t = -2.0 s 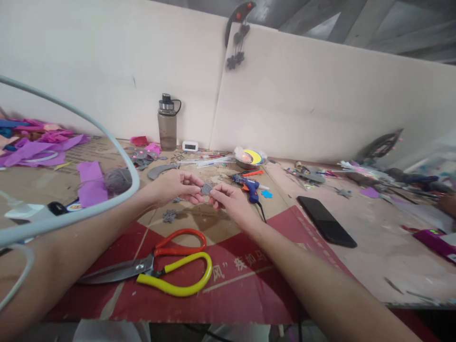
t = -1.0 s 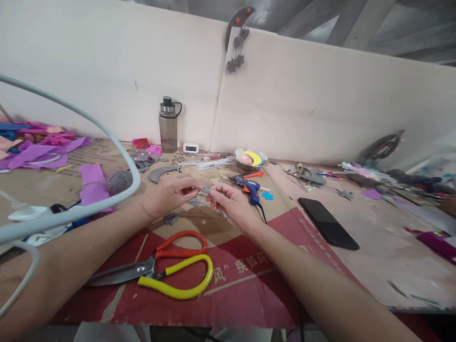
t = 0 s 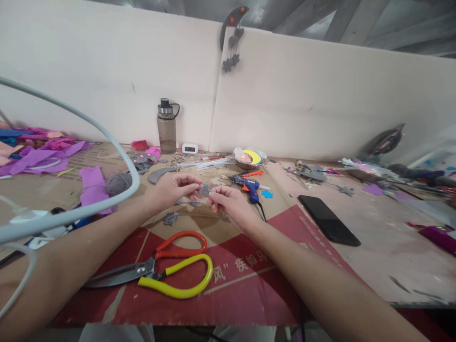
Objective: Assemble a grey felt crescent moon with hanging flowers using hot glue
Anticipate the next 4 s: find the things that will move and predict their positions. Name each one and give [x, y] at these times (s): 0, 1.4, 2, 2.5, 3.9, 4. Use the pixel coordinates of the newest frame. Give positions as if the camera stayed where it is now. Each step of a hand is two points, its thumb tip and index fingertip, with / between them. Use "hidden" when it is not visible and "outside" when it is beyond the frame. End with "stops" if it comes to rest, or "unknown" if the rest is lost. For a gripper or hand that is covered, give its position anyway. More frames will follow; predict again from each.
small grey felt petal piece: [205, 190] [206, 191] [207, 192] [206, 192] [193, 182] [193, 181]
blue hot glue gun: [250, 187] [250, 187] [250, 187] [250, 187] [260, 159] [249, 163]
left hand: [201, 187]/[202, 186] [202, 184]/[202, 191] [204, 190]/[202, 198] [203, 192]/[200, 200] [190, 185]/[186, 188] [190, 184]/[185, 189]
right hand: [209, 194]/[211, 199] [207, 198]/[208, 189] [207, 199]/[208, 190] [208, 200]/[207, 191] [256, 178]/[255, 174] [246, 179]/[245, 170]

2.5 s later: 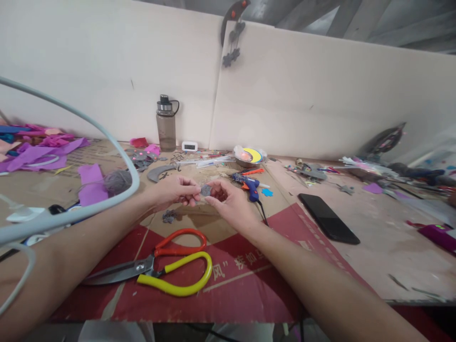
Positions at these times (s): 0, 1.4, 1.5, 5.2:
small grey felt petal piece: [206, 190] [193, 180] stops
blue hot glue gun: [250, 185] [260, 157] [249, 161] hidden
left hand: [202, 190]/[199, 198] [189, 182]/[185, 186] [189, 181]/[185, 187] [189, 179]/[186, 182]
right hand: [207, 198]/[207, 189] [256, 176]/[255, 172] [246, 177]/[245, 168] unknown

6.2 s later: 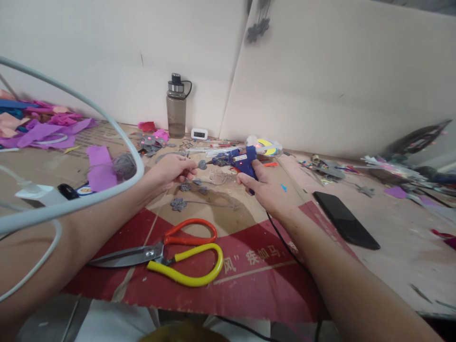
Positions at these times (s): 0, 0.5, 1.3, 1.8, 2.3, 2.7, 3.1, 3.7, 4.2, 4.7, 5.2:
small grey felt petal piece: [202, 164] [202, 165] [202, 164] [202, 165] [203, 165] [203, 164] [204, 165] [213, 180] [216, 188] [209, 200] [206, 204]
blue hot glue gun: [242, 161] [242, 161] [254, 156] [243, 160] [245, 160] [247, 160] [252, 165] [255, 181] stops
left hand: [198, 166]/[196, 169] [199, 166]/[196, 169] [198, 166]/[195, 170] [198, 166]/[196, 170] [198, 166]/[196, 170] [198, 166]/[195, 169] [201, 167]/[195, 171] [208, 182]/[197, 186] [212, 187]/[203, 192] [198, 206]/[194, 206] [203, 197]/[197, 202]
right hand: [239, 173]/[237, 167] [239, 173]/[236, 168] [249, 167]/[250, 166] [241, 173]/[241, 173] unknown

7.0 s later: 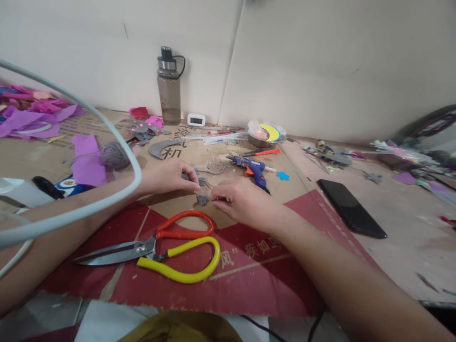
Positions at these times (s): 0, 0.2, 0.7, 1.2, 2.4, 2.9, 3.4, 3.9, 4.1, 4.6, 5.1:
small grey felt petal piece: [202, 200] [202, 200] [202, 200] [202, 200] [200, 200] [201, 199] [199, 199] [189, 192] [191, 192] [192, 191] [189, 185]
left hand: [197, 188]/[194, 188] [197, 189]/[194, 190] [197, 191]/[194, 191] [196, 192]/[193, 193] [194, 194]/[192, 194] [194, 194]/[192, 194] [191, 193]/[188, 194] [179, 196]/[176, 191] [181, 194]/[178, 189] [185, 181]/[181, 179] [188, 174]/[185, 170]
right hand: [215, 202]/[215, 208] [216, 204]/[215, 211] [215, 204]/[214, 212] [214, 206]/[216, 216] [218, 206]/[204, 202] [221, 208]/[207, 205] [233, 208]/[237, 214] [237, 203]/[243, 208] [239, 201]/[246, 208] [244, 195]/[251, 204] [247, 191]/[255, 200]

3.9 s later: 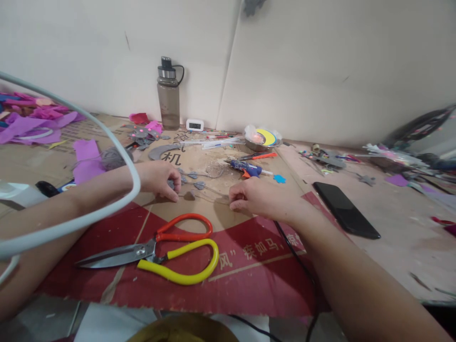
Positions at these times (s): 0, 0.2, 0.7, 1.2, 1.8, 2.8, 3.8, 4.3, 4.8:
left hand: [178, 200]/[176, 195] [180, 198]/[178, 193] [185, 185]/[181, 182] [188, 177]/[184, 174] [187, 196]/[183, 195] [182, 197]/[177, 196] [187, 194]/[187, 190] [184, 199]/[195, 201] [186, 200]/[192, 203]
right hand: [235, 206]/[241, 211] [237, 204]/[244, 211] [242, 198]/[248, 206] [245, 194]/[253, 203] [244, 198]/[246, 198] [213, 195]/[199, 194] [212, 198]/[193, 199] [213, 198]/[196, 201] [219, 192]/[209, 198]

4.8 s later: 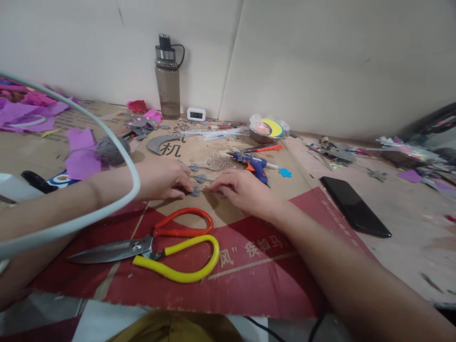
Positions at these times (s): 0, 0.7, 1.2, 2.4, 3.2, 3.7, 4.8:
grey felt crescent moon: [158, 141] [158, 141] [158, 141] [158, 141] [158, 141] [158, 141] [172, 143]
left hand: [185, 194]/[191, 197] [183, 195]/[189, 199] [180, 195]/[184, 187] [188, 159]/[188, 152] [164, 129]/[164, 129] [148, 116]/[151, 124] [160, 151]/[158, 148]
right hand: [220, 186]/[209, 191] [217, 192]/[205, 196] [219, 176]/[223, 179] [244, 152]/[247, 155] [245, 151]/[244, 158] [236, 155]/[251, 174] [223, 166]/[235, 182]

